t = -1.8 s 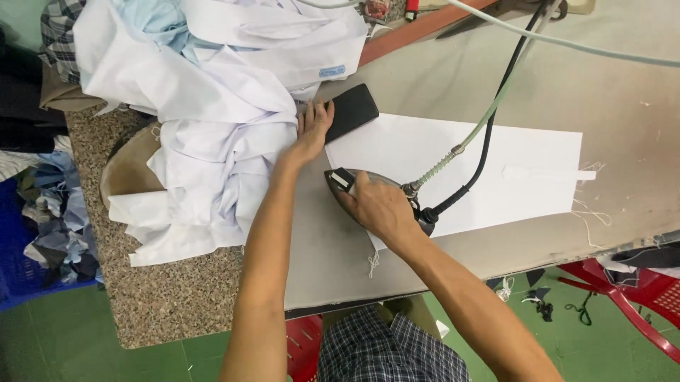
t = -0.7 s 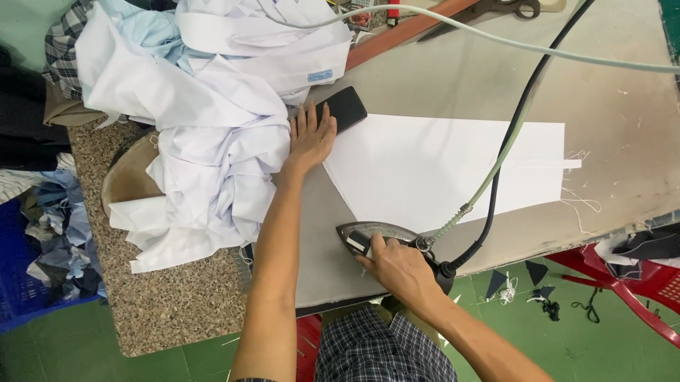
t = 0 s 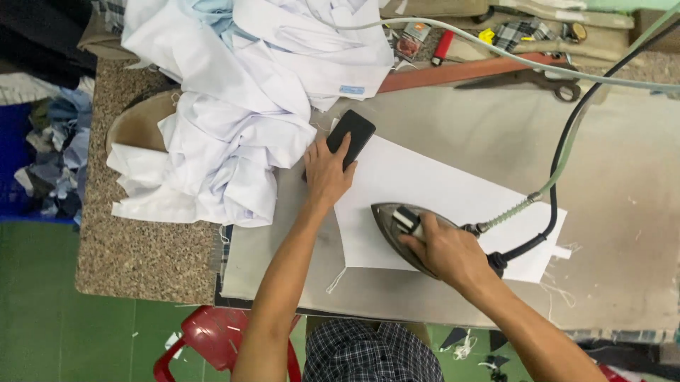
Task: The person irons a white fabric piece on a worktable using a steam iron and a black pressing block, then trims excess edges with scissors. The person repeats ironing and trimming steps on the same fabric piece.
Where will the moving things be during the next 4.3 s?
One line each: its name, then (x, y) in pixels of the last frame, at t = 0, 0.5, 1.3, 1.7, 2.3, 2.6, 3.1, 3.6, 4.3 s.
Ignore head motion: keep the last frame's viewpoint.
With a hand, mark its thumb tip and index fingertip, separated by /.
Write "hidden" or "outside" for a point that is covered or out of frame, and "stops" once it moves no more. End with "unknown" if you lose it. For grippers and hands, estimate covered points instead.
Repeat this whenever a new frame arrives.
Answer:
steam iron: (425, 240) (414, 210) (504, 265) (567, 293) (630, 219) (620, 195) (629, 197) stops
black pressing block: (344, 142) (336, 157) (392, 232) (470, 254) (535, 197) (552, 145) (548, 149) stops
large dark scissors: (526, 79) (526, 79) (526, 79) (526, 79) (526, 79) (526, 79) (526, 79) (512, 82) (414, 320)
left hand: (355, 161)/(349, 136) (350, 167)/(341, 152) (398, 249)/(417, 222) (461, 265)/(499, 245) (551, 214)/(560, 186) (579, 189)/(586, 156) (537, 233)/(511, 203) (430, 259)/(404, 243) (346, 289)/(331, 275)
right hand: (401, 241)/(424, 228) (394, 207)/(411, 201) (493, 276)/(513, 264) (564, 301)/(579, 285) (656, 199)/(679, 201) (651, 184)/(674, 165) (572, 143)/(571, 130) (558, 96)/(548, 81) (439, 344)/(440, 344)

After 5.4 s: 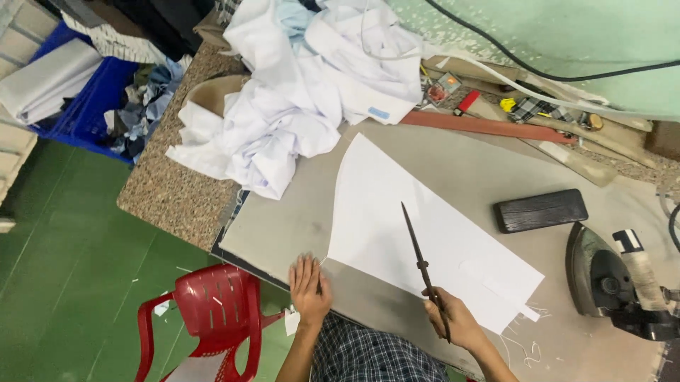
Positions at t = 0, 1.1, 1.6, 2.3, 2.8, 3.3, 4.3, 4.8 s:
steam iron: (611, 281) (611, 281) (600, 280) (596, 283) (436, 215) (481, 239) (612, 279) (629, 288)
black pressing block: (540, 210) (540, 210) (554, 212) (400, 206) (360, 168) (381, 182) (553, 228) (554, 227)
large dark scissors: (423, 266) (487, 143) stops
left hand: (319, 274)/(316, 260) (433, 257)/(439, 236) (540, 244)/(541, 204) (406, 221)/(408, 200) (362, 180)/(362, 166) (386, 200)/(392, 179) (535, 252)/(556, 243) (382, 280)/(383, 267)
right hand: (423, 302)/(419, 303) (503, 171)/(500, 144) (616, 274)/(664, 256) (609, 253)/(624, 260) (422, 197)/(434, 187) (466, 226)/(485, 225) (639, 282)/(672, 277) (550, 311)/(583, 299)

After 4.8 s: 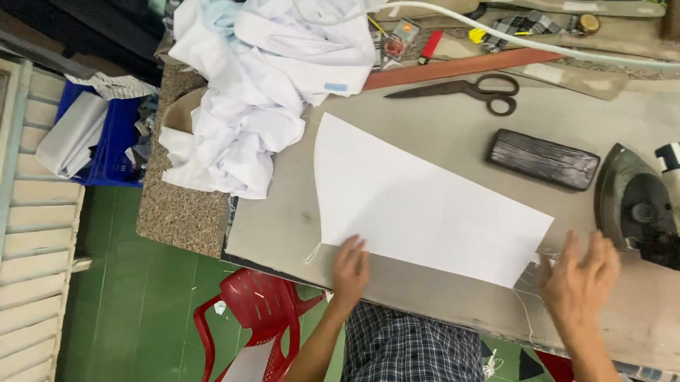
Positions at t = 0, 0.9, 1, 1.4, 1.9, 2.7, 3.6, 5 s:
white fabric sleeve piece: (416, 207) (403, 205) (402, 205) (406, 202) (408, 203) (400, 205) (381, 224) (379, 223)
left hand: (368, 253)/(365, 240) (328, 201)/(323, 213) (327, 206)/(324, 214) (325, 219)/(323, 223) (325, 216)/(322, 223) (312, 222)/(311, 226) (325, 184)/(326, 177) (418, 188)/(409, 161)
right hand: (546, 252)/(579, 233) (483, 311)/(506, 297) (485, 310)/(507, 295) (485, 296)/(503, 278) (438, 297)/(442, 279) (438, 282)/(452, 276) (465, 263)/(472, 245) (594, 314)/(623, 307)

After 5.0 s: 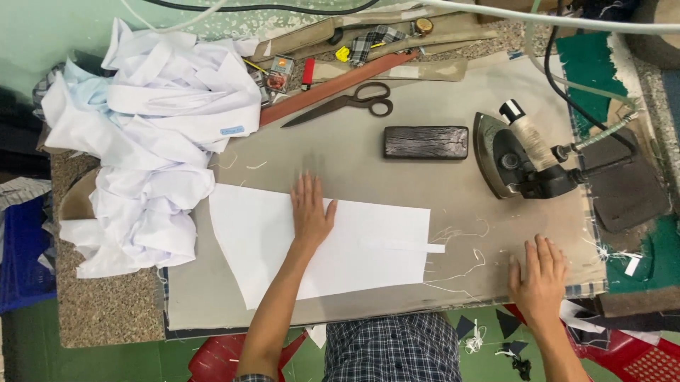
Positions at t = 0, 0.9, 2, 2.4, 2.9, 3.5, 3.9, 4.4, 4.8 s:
steam iron: (518, 157) (511, 155) (440, 158) (442, 156) (440, 156) (347, 238) (357, 236) (362, 242) (362, 243)
black pressing block: (425, 142) (298, 213) (264, 208) stops
left hand: (336, 200)/(320, 178) (314, 223)/(303, 204) (406, 329)/(413, 310) (414, 220)/(381, 208) (510, 276)/(494, 256) (448, 259)/(409, 252) (453, 258)/(414, 251) (458, 264)/(435, 260) (462, 257)/(444, 250)
right hand: (509, 258)/(526, 243) (503, 137)/(525, 130) (468, 170)/(456, 156) (466, 186)/(458, 155) (420, 146)/(427, 147) (324, 259)/(313, 239) (329, 253)/(340, 236) (336, 259)/(346, 243) (337, 258)/(335, 239)

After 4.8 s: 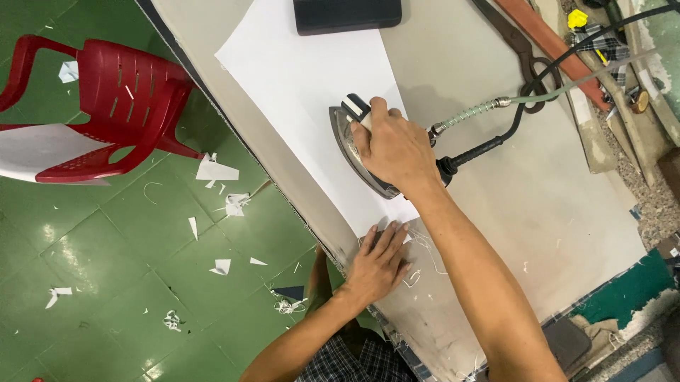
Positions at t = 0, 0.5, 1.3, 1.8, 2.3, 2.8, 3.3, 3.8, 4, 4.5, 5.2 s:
steam iron: (378, 152) (378, 149) (403, 198) (401, 199) (395, 195) (404, 220) (415, 250) (425, 267) (431, 259) (435, 257) (511, 273)
black pressing block: (347, 13) (347, 13) (347, 13) (347, 13) (347, 13) (347, 13) (347, 13) (347, 13) (347, 13) (362, 9) (413, 211)
left hand: (411, 264)/(406, 243) (416, 275)/(414, 242) (382, 260)/(377, 248) (356, 212)/(347, 211) (353, 210)/(343, 215) (352, 210)/(344, 214) (351, 211)/(345, 215) (352, 210)/(348, 214) (347, 153)/(345, 146) (361, 31)/outside (402, 222)/(437, 217)
right hand: (358, 127)/(374, 114) (353, 128)/(377, 127) (386, 173)/(408, 177) (385, 178)/(413, 186) (380, 168)/(407, 176) (388, 192)/(413, 201) (405, 230)/(424, 235) (409, 248)/(428, 253) (406, 246)/(427, 249) (408, 245)/(432, 244) (480, 293)/(530, 302)

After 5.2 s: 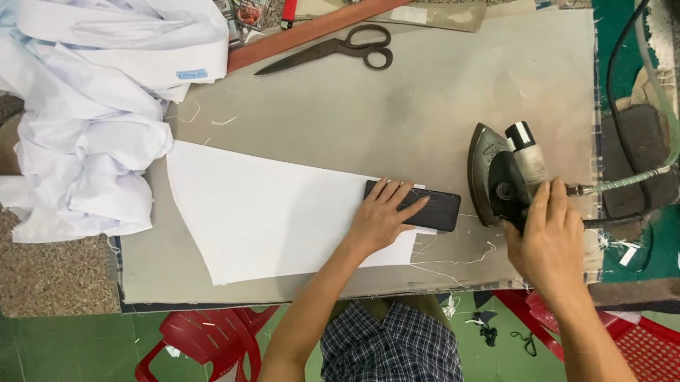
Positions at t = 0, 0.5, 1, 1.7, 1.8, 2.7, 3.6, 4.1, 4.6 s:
steam iron: (510, 178) (507, 185) (388, 176) (341, 182) (351, 184) (452, 195) (499, 153) stops
black pressing block: (412, 206) (277, 177) (225, 174) (228, 175) (235, 181) (327, 192) (319, 189) (396, 226) (279, 198)
left hand: (414, 225)/(426, 199) (288, 194)/(273, 170) (239, 183)/(212, 170) (247, 188)/(224, 166) (251, 193)/(234, 166) (328, 214)/(347, 178) (315, 208)/(328, 171) (381, 241)/(408, 212) (297, 208)/(282, 184)
right hand: (509, 215)/(545, 181) (517, 196)/(541, 163) (372, 175)/(376, 144) (315, 196)/(330, 181) (324, 197)/(341, 182) (422, 203)/(443, 187) (524, 181)/(527, 158) (537, 183)/(548, 142) (498, 133)/(504, 132)

